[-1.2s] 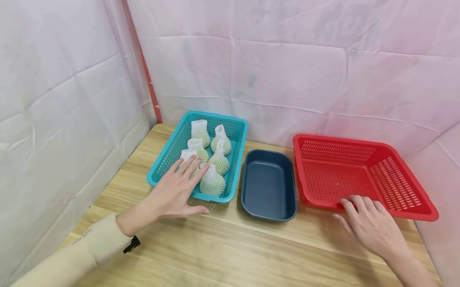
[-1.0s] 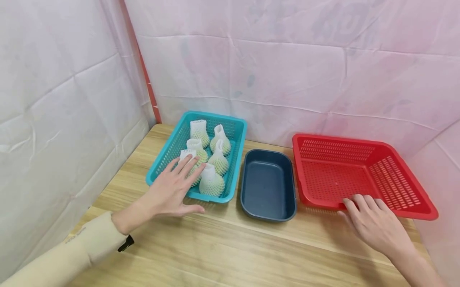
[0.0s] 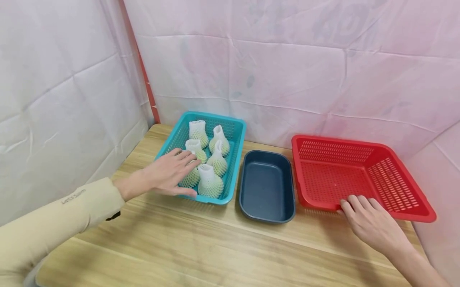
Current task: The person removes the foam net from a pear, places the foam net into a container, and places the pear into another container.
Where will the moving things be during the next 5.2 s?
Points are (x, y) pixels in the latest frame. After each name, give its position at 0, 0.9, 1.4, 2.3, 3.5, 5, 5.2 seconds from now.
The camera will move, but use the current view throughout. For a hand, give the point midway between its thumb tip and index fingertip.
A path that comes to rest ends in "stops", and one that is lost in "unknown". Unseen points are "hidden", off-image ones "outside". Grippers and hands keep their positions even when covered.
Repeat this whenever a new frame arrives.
green pear: (211, 186) (211, 186) (211, 186) (212, 188) (221, 177) (242, 250) (242, 251)
white foam net: (209, 181) (209, 181) (209, 181) (215, 187) (225, 174) (243, 245) (243, 246)
left hand: (205, 179) (212, 178) (215, 185) (218, 188) (230, 175) (246, 250) (242, 254)

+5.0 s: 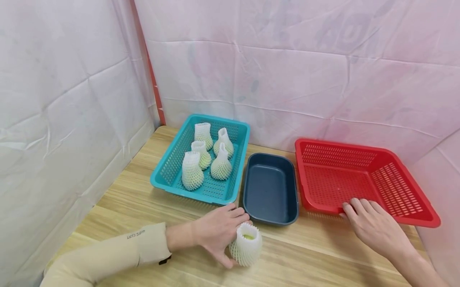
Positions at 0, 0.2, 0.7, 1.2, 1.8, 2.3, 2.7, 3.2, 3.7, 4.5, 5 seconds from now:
left hand: (249, 250) (245, 254) (247, 256) (247, 258) (250, 258) (252, 253) (242, 248) (223, 210) (208, 203) (205, 200) (205, 200)
right hand: (359, 215) (359, 215) (359, 215) (359, 215) (358, 216) (359, 215) (359, 215) (358, 215) (339, 218) (281, 242) (258, 252)

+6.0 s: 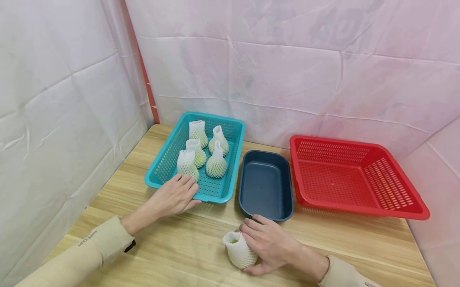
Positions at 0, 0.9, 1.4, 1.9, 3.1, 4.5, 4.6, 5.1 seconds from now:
white foam net: (239, 250) (241, 243) (241, 242) (238, 240) (248, 186) (258, 186) stops
right hand: (248, 257) (251, 253) (253, 251) (254, 248) (270, 191) (268, 180) (268, 183) (269, 197)

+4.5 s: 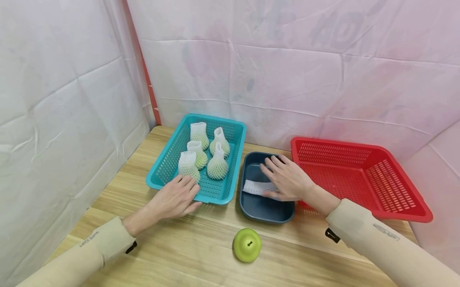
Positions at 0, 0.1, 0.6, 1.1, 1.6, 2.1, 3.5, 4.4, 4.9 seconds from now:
green pear: (247, 245) (247, 245) (247, 245) (247, 245) (247, 245) (246, 247) (248, 239) (276, 198) (297, 176)
right hand: (270, 182) (269, 184) (270, 198) (263, 226) (253, 247) (248, 253) (254, 242) (282, 202) (304, 180)

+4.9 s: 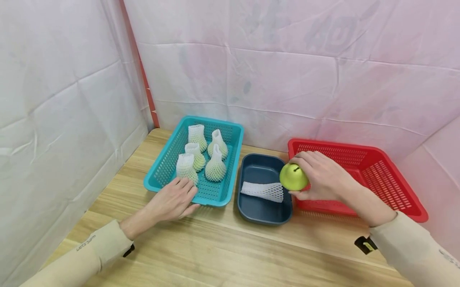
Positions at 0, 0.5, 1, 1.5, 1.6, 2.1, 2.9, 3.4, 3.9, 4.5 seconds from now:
green pear: (294, 177) (309, 163) (311, 166) (308, 168) (308, 168) (306, 170) (311, 168) stops
right hand: (301, 181) (319, 166) (321, 170) (318, 172) (317, 172) (315, 172) (320, 162) (314, 170) (327, 188) (343, 211)

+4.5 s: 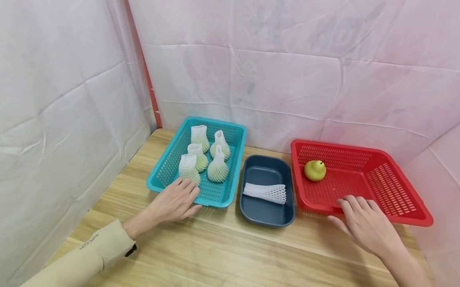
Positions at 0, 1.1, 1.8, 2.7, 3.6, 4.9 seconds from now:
pear wrapped in white foam net: (188, 169) (188, 169) (188, 169) (193, 175) (200, 177) (202, 168)
left hand: (201, 204) (199, 192) (190, 175) (197, 174) (199, 184) (198, 175)

